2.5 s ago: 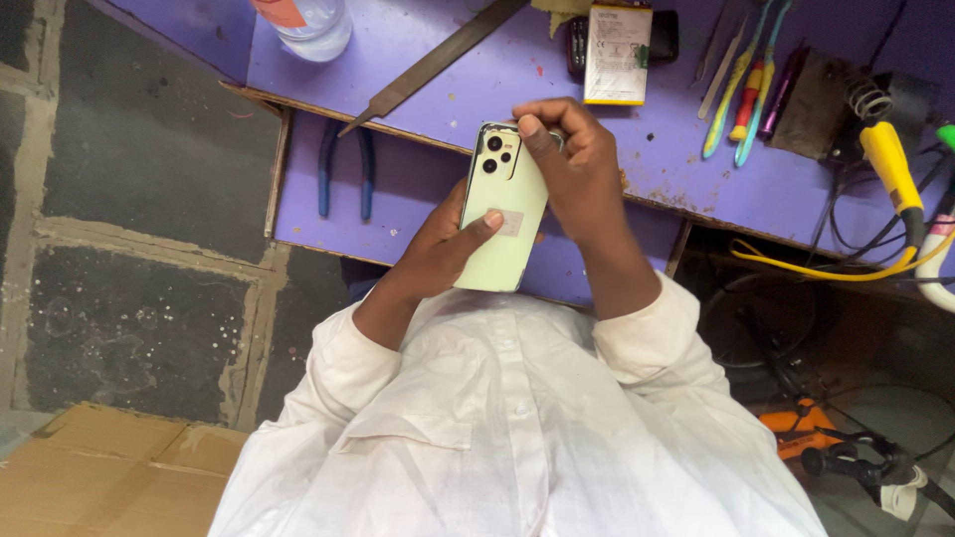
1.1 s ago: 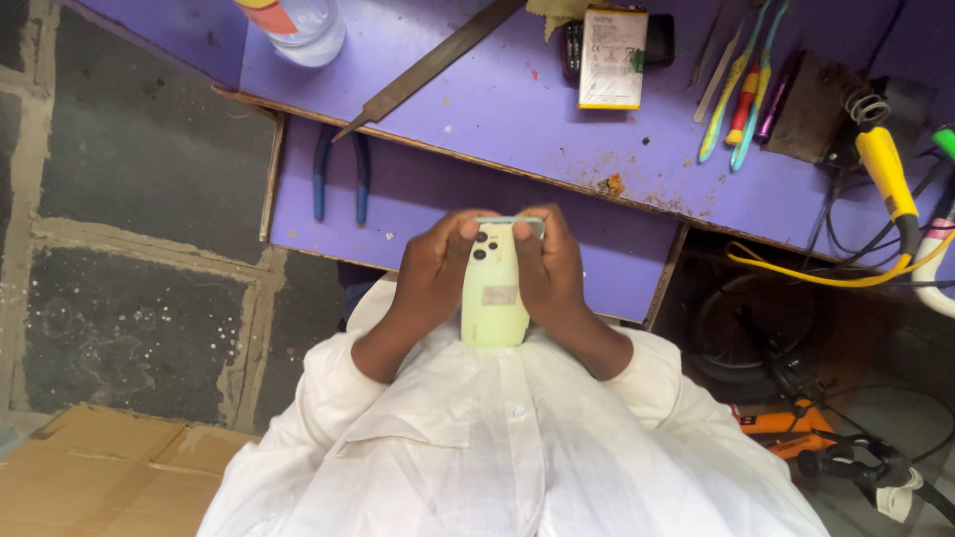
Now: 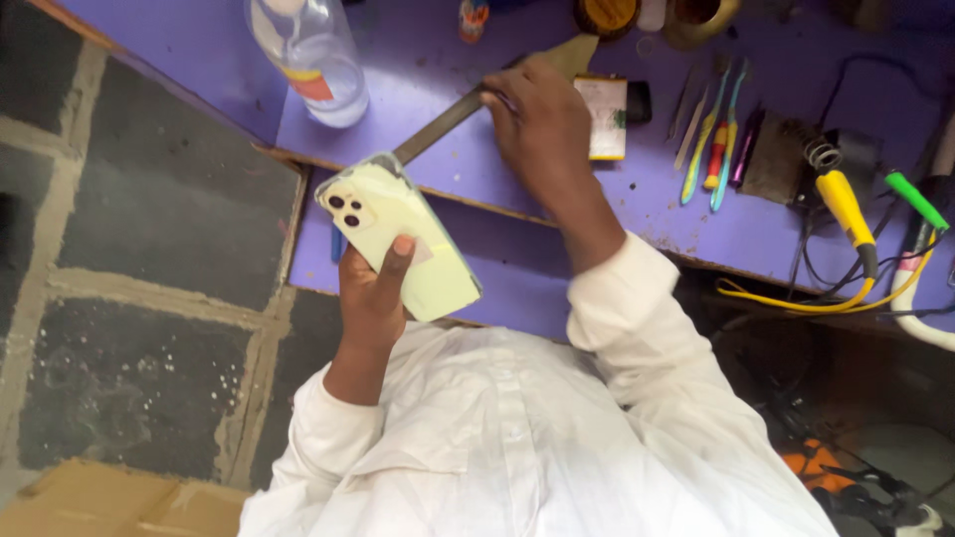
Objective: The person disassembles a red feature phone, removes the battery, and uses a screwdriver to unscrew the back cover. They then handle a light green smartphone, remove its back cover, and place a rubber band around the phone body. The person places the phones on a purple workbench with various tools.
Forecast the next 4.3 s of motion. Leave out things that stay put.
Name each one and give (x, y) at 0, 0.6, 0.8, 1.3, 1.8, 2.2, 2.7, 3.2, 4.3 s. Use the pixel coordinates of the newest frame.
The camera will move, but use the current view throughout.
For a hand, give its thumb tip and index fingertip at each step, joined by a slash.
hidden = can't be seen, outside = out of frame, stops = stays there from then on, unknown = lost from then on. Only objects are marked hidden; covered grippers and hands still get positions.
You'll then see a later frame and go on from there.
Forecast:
light green smartphone: (398, 239) (418, 230) (458, 258) (487, 269) (479, 263) (512, 281) (531, 258) (530, 216) (547, 263)
thin green rubber band: hidden hidden hidden (525, 249) (548, 240) (581, 255) (573, 202) (551, 223) (564, 233)
left hand: (407, 242)/(404, 216) (420, 235)/(423, 207) (461, 254)/(468, 240) (488, 272)/(494, 255) (480, 257)/(491, 239) (514, 274)/(527, 253) (527, 261)/(530, 248) (537, 224)/(537, 211) (548, 272)/(554, 242)
right hand: (483, 97)/(490, 88) (445, 163)/(453, 163) (481, 225)/(481, 229) (523, 240)/(519, 249) (624, 226)/(619, 206) (614, 241)/(589, 251) (562, 274)/(550, 193) (530, 283)/(504, 246) (535, 247)/(549, 186)

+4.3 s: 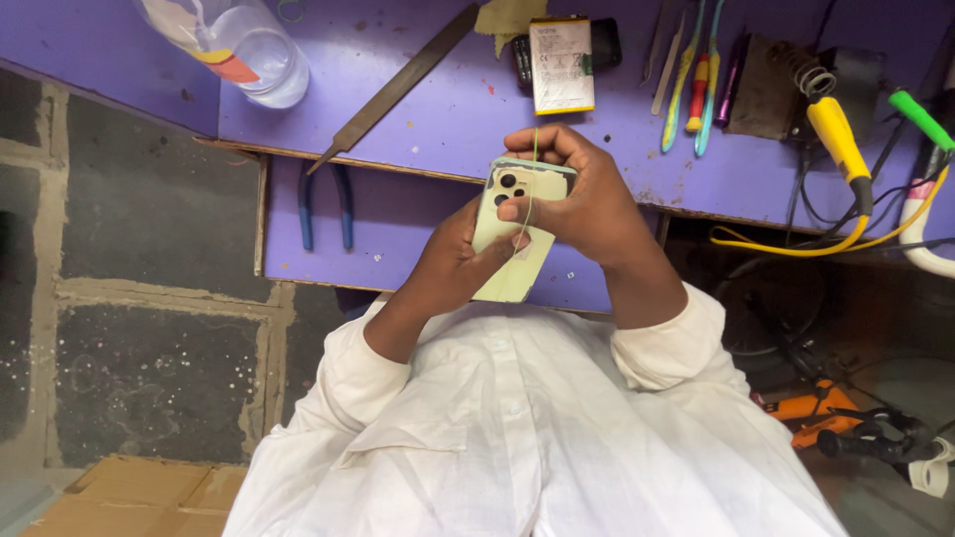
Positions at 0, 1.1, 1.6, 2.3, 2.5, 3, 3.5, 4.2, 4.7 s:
light green smartphone: (518, 228) (377, 232) (447, 240) (500, 286) (497, 289) (473, 290) (527, 288) (496, 237) (541, 221)
thin green rubber band: (531, 194) (385, 238) hidden hidden hidden hidden hidden hidden hidden
thin green rubber band: hidden hidden (495, 198) (537, 211) (551, 201) (571, 260) (573, 259) (576, 258) (617, 255)
left hand: (520, 238)/(525, 205) (374, 228)/(370, 192) (453, 233)/(462, 198) (497, 277)/(519, 242) (498, 291)/(529, 250) (479, 300)/(501, 262) (535, 295)/(547, 251) (498, 238)/(498, 211) (546, 231)/(547, 195)
right hand: (500, 212)/(512, 144) (319, 17)/(320, 9) (505, 207)/(507, 180) (545, 199)/(533, 194) (568, 171)/(558, 172) (669, 260)/(634, 277) (555, 358)/(508, 294) (638, 287)/(642, 225) (722, 255)/(631, 174)

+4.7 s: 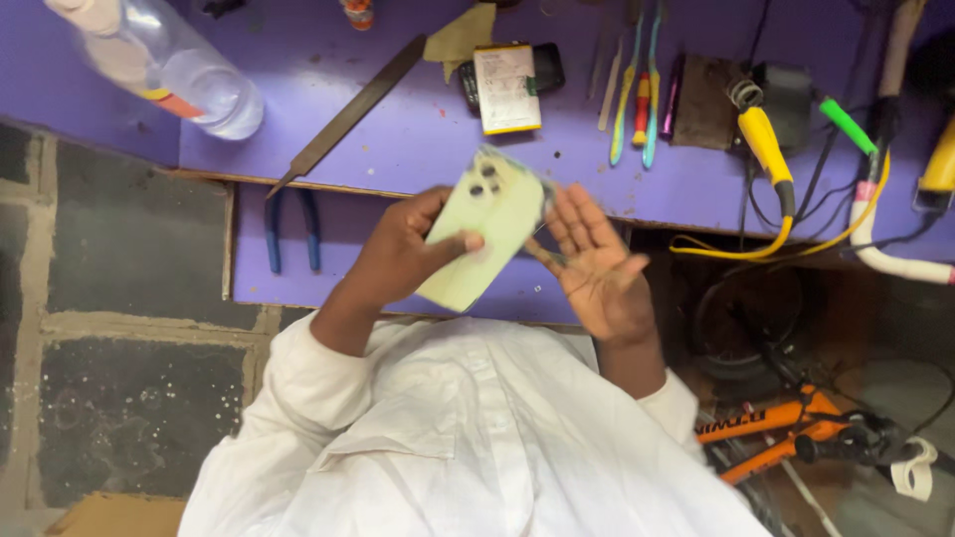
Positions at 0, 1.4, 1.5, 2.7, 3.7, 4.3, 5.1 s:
light green smartphone: (483, 231) (500, 209) (502, 209) (346, 175) (387, 176) (351, 216) (408, 185)
white and yellow phone battery: (507, 90) (507, 90) (507, 90) (507, 90) (397, 193) (355, 230) (413, 200)
thin green rubber band: (555, 261) (514, 259) (487, 238) (355, 208) hidden hidden hidden
left hand: (487, 240)/(489, 207) (483, 251)/(474, 207) (482, 247)/(471, 203) (353, 205)/(333, 168) (370, 198)/(380, 174) (347, 235)/(343, 209) (397, 204)/(395, 170)
right hand: (647, 255)/(569, 183) (526, 270)/(580, 161) (542, 241)/(583, 156) (473, 167)/(513, 87) (418, 246)/(418, 222) (576, 116)/(580, 104) (482, 204)/(487, 197)

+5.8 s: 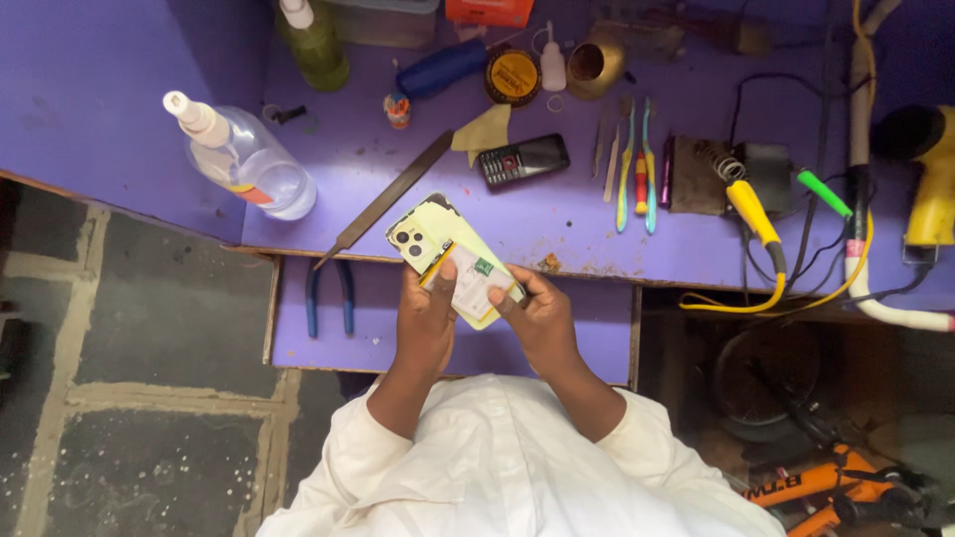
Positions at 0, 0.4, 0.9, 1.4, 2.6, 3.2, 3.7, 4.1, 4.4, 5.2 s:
light green smartphone: (457, 261) (473, 267) (498, 370) (524, 347) (517, 364) (501, 321) (508, 323) (493, 324) (504, 327) (402, 278)
white and yellow phone battery: (469, 282) (493, 282) (516, 371) (532, 345) (526, 367) (507, 320) (518, 326) (507, 327) (517, 329) (397, 264)
thin green rubber band: hidden hidden hidden hidden hidden (577, 319) (517, 284) (509, 316) (525, 322) (401, 263)
left hand: (449, 267)/(445, 244) (466, 280)/(466, 258) (484, 385)/(489, 358) (509, 365)/(520, 341) (496, 380)/(504, 357) (484, 334)/(491, 317) (494, 337)/(504, 304) (493, 332)/(494, 308) (504, 333)/(499, 307) (380, 277)/(395, 260)
right hand: (491, 294)/(494, 268) (513, 299)/(512, 268) (549, 368)/(527, 347) (530, 333)/(517, 308) (514, 347)/(518, 339) (600, 331)/(589, 286) (535, 362)/(539, 261) (513, 364)/(490, 300) (533, 340)/(550, 304) (552, 359)/(559, 352)

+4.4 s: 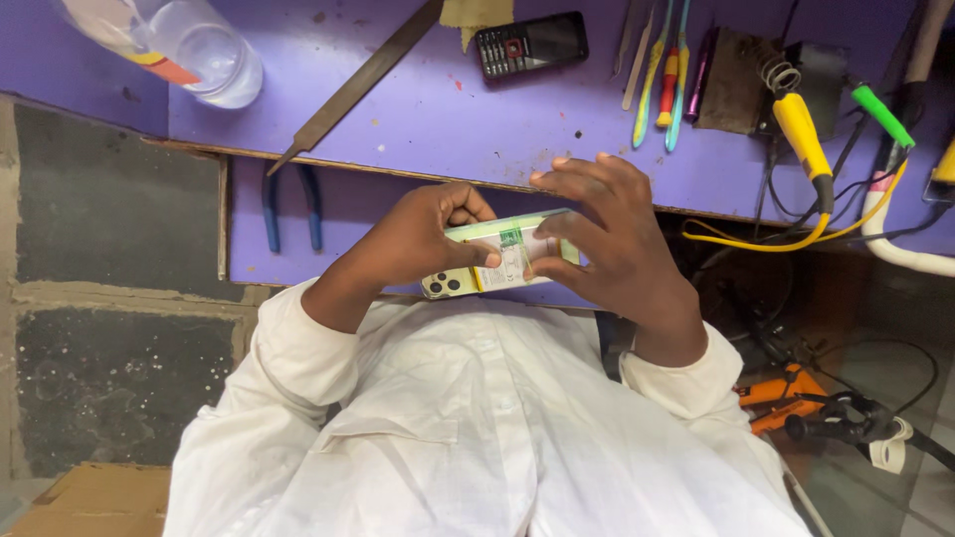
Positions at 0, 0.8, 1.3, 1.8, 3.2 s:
light green smartphone: (497, 255) (374, 198) (381, 210) (378, 225) (472, 148)
white and yellow phone battery: (510, 258) (366, 181) (375, 192) (374, 208) (486, 133)
red and black feature phone: (531, 45) (531, 45) (529, 56) (547, 125) hidden
thin green rubber band: (522, 254) (372, 179) (377, 189) (376, 205) (488, 130)
left hand: (497, 262)/(492, 232) (353, 192)/(372, 170) (358, 222)/(371, 196) (351, 231)/(361, 211) (456, 155)/(447, 106)
right hand: (530, 273)/(553, 235) (542, 286)/(550, 278) (471, 124)/(507, 25) (536, 144)/(540, 96) (778, 331)/(870, 328)

